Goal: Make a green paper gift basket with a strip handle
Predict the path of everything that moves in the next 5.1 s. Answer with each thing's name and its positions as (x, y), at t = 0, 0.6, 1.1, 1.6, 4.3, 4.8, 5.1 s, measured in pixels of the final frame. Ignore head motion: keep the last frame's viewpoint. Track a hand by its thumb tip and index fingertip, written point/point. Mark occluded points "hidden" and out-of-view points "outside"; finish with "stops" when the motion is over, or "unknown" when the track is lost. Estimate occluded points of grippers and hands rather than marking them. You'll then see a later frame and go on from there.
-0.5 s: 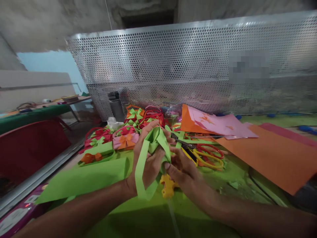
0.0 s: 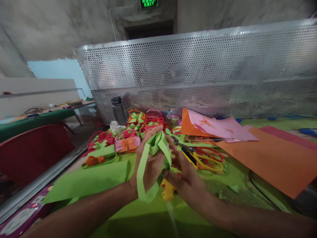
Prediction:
left hand: (173, 146)/(173, 130) (169, 146)/(165, 124) (168, 151)/(160, 130) (176, 151)/(170, 132) unknown
right hand: (164, 171)/(165, 151) (168, 167)/(170, 154) (169, 169)/(168, 153) (163, 174)/(164, 151) (162, 173)/(170, 146) (165, 171)/(167, 149) (168, 173)/(168, 146)

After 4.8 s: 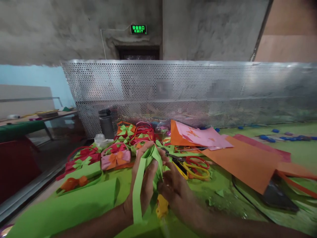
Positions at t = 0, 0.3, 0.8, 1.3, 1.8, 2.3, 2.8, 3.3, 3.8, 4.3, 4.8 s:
green paper basket with strip handle: (152, 165) (152, 165) (153, 165) (154, 163) (156, 168) (151, 167) (144, 158) (149, 163) (149, 166) (153, 169) (155, 172)
yellow hot glue gun: (162, 206) (162, 206) (162, 206) (162, 206) (162, 206) (162, 206) (157, 199) (154, 194) (156, 202) (164, 200) (164, 200)
right hand: (159, 184)/(159, 161) (161, 186)/(161, 158) (161, 182)/(166, 158) (158, 179)/(162, 179) (163, 176)/(161, 179) (166, 171)/(162, 172) (158, 190)/(152, 182) (151, 204)/(148, 184) (153, 200)/(150, 193) (168, 178)/(163, 169) (166, 181)/(160, 176)

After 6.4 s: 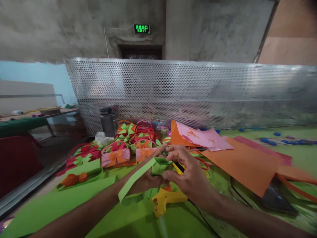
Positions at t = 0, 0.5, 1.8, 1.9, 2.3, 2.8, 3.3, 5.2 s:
green paper basket with strip handle: (159, 167) (159, 169) (167, 152) (169, 148) (170, 146) (166, 148) (162, 152) (159, 153)
right hand: (163, 172)/(168, 162) (165, 173)/(166, 169) (179, 144)/(183, 153) (182, 139)/(185, 148) (183, 139)/(182, 146) (180, 141)/(181, 149) (176, 146)/(177, 154) (173, 149)/(172, 148)

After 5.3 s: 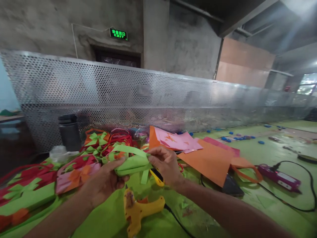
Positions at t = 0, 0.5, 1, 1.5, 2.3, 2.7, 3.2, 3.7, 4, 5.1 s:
green paper basket with strip handle: (133, 165) (132, 164) (132, 167) (133, 167) (135, 168) (135, 169) (139, 167) (136, 173) (136, 174) (137, 176)
left hand: (128, 162)/(128, 161) (128, 164)/(129, 162) (129, 162)/(130, 163) (128, 160)/(130, 164) (128, 161)/(134, 163) (129, 160)/(136, 163) (130, 162)/(135, 160) (133, 179)/(139, 160) (132, 177)/(138, 160) (130, 162)/(139, 160)
right hand: (147, 157)/(148, 155) (146, 160)/(147, 157) (147, 159)/(144, 156) (151, 153)/(144, 152) (146, 164)/(145, 161) (148, 178)/(142, 160) (149, 160)/(145, 154) (148, 161)/(145, 158) (147, 162)/(146, 160) (146, 162)/(145, 163)

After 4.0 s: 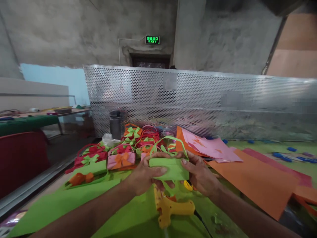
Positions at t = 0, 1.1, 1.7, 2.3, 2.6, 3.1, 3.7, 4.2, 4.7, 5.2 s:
green paper basket with strip handle: (169, 169) (169, 171) (167, 170) (165, 169) (166, 170) (166, 172) (168, 159) (166, 159) (166, 157) (169, 156)
left hand: (166, 171)/(170, 156) (163, 156)/(170, 157) (166, 164)/(169, 157) (168, 164)/(168, 158) (170, 167)/(171, 161) (166, 162)/(169, 156) (174, 176)/(175, 160) (173, 172)/(170, 158) (169, 164)/(166, 150) (165, 160)/(158, 141)
right hand: (181, 160)/(178, 158) (179, 160)/(178, 161) (178, 158)/(176, 155) (173, 172)/(169, 160) (177, 169)/(173, 163) (174, 179)/(168, 167) (176, 166)/(173, 158) (173, 170)/(169, 163) (173, 169)/(169, 163) (175, 166)/(174, 158)

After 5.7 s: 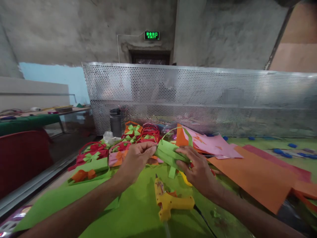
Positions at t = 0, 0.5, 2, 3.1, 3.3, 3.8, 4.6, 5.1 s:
green paper basket with strip handle: (171, 154) (171, 155) (168, 147) (170, 147) (168, 151) (165, 160) (167, 168) (170, 166)
left hand: (160, 148)/(161, 151) (160, 151)/(158, 153) (157, 149)/(155, 150) (154, 147)/(149, 151) (166, 164)/(162, 141) (167, 171)/(166, 149) (169, 169)/(175, 173) (168, 180)/(177, 174)
right hand: (179, 161)/(175, 152) (178, 162)/(171, 151) (184, 152)/(184, 156) (187, 150)/(190, 158) (184, 154)/(187, 162) (178, 164)/(181, 171) (183, 160)/(181, 159) (181, 163)/(180, 162)

